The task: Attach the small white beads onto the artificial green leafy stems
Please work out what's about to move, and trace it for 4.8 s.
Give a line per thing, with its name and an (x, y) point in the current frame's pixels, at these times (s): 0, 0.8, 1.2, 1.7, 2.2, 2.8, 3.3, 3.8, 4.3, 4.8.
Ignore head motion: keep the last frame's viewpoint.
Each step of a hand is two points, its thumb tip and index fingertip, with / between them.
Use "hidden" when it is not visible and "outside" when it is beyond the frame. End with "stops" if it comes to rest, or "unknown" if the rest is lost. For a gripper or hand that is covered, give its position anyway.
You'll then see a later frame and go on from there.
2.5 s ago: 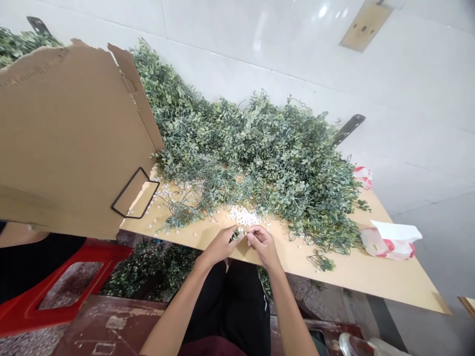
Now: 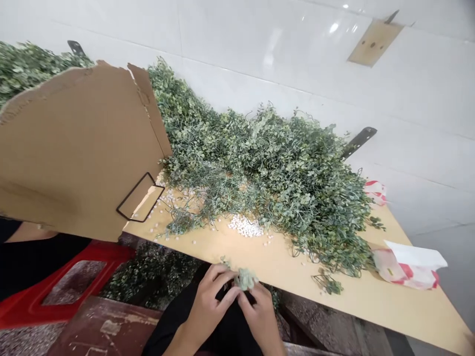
green leafy sprig: (243, 278) (260, 279) (254, 286) (248, 289) (243, 281) (229, 268) (227, 245) (227, 255) (236, 269) (236, 268)
small white bead: hidden hidden hidden hidden hidden hidden hidden (253, 251) (242, 257) (243, 257)
left hand: (234, 286)/(236, 276) (238, 285)/(241, 281) (250, 295)/(250, 290) (244, 295)/(244, 300) (233, 276)/(239, 273) (219, 255)/(224, 254) (224, 243)/(227, 236) (232, 248)/(236, 251) (237, 257)/(239, 262) (238, 257)/(241, 261)
right hand: (239, 288)/(232, 285) (252, 284)/(249, 283) (253, 293)/(249, 285) (254, 287)/(251, 289) (244, 292)/(241, 299) (230, 281)/(230, 291) (266, 246)/(265, 243) (251, 250)/(251, 253) (243, 257)/(242, 260) (245, 254)/(242, 259)

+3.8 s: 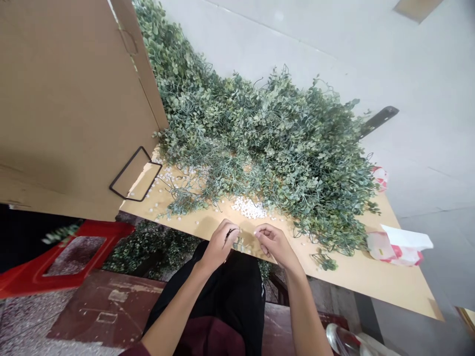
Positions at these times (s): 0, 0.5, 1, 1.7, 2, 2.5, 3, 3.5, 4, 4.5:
green leafy sprig: (232, 236) (242, 250) (242, 249) (241, 248) (241, 248) (242, 248) (242, 249) (242, 249) (242, 251) (241, 254)
small white bead: (258, 233) (248, 239) (248, 239) (250, 237) stops
left hand: (237, 230)/(241, 233) (243, 239)/(244, 243) stops
right hand: (257, 232)/(256, 234) (250, 239)/(248, 241) (251, 236)/(248, 240) stops

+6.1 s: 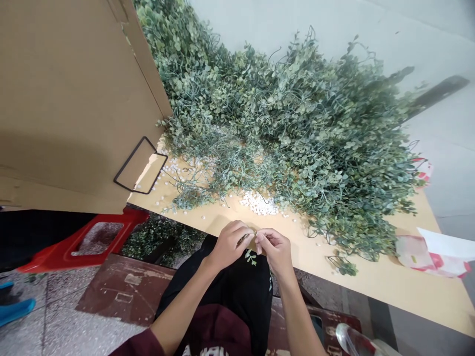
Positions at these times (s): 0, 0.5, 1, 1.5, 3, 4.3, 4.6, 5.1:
right hand: (258, 234)/(257, 238) (259, 237)/(256, 234) (260, 237)/(255, 233) (261, 234)/(256, 233) (258, 232)/(256, 235) (274, 231)/(274, 233) (259, 240)/(257, 242) (259, 237)/(258, 241)

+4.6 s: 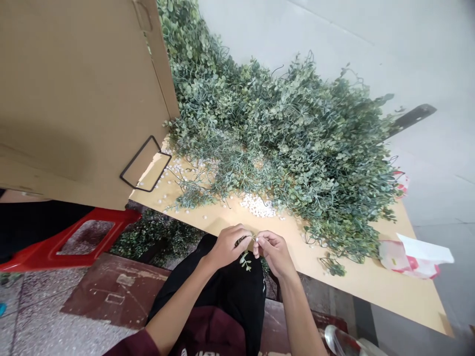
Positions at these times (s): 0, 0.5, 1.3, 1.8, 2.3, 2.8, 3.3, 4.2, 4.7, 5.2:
green leafy sprig: (245, 256) (245, 256) (246, 256) (244, 257) (243, 258) (243, 258) (243, 256) (242, 253) (241, 244) (240, 240)
left hand: (250, 238)/(251, 241) (250, 238)/(252, 241) (251, 238)/(252, 242) (253, 239)/(253, 243) (252, 239)/(251, 245) (252, 239)/(251, 246) (252, 238)/(251, 243) (249, 235)/(250, 242) (245, 229)/(243, 228) (248, 230)/(247, 221)
right hand: (259, 239)/(257, 241) (259, 237)/(257, 241) (259, 236)/(258, 241) (258, 237)/(257, 242) (257, 237)/(256, 242) (256, 237)/(255, 242) (257, 235)/(255, 239) (254, 235)/(254, 240) (279, 225)/(279, 221) (283, 219)/(282, 222)

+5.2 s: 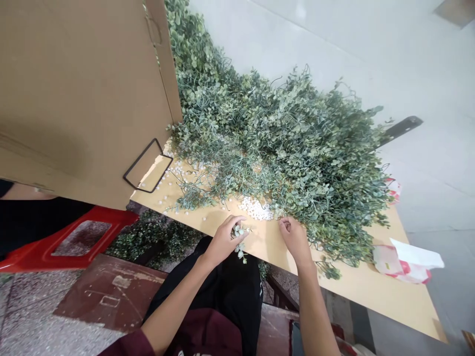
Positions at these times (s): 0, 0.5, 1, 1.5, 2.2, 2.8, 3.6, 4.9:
small white bead: hidden (274, 231) (252, 234) (251, 234) (251, 233) hidden hidden hidden
left hand: (247, 232)/(246, 223) (249, 232)/(250, 233) (249, 236)/(251, 235) (249, 235)/(248, 241) (249, 236)/(248, 242) (248, 234)/(248, 239) (243, 229)/(245, 235) (249, 232)/(248, 238)
right hand: (281, 222)/(280, 225) (278, 229)/(276, 229) (257, 236)/(254, 234) (255, 235)/(253, 236) (254, 234)/(252, 236) (252, 232)/(250, 236) (278, 232)/(280, 237) (265, 239)/(263, 235)

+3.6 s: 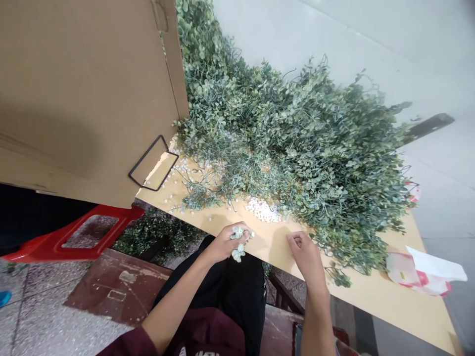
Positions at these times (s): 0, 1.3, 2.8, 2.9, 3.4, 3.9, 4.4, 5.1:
green leafy sprig: (238, 242) (243, 239) (244, 241) (244, 241) (266, 213) stops
left hand: (250, 233)/(252, 238) (257, 236)/(255, 242) (256, 238)/(255, 247) (257, 239)/(256, 247) (275, 216)/(273, 223) (274, 210)/(271, 217) stops
right hand: (287, 235)/(288, 240) (273, 244)/(271, 239) (262, 236)/(260, 242) (262, 236)/(260, 243) (277, 214)/(275, 215) (281, 209)/(278, 211) stops

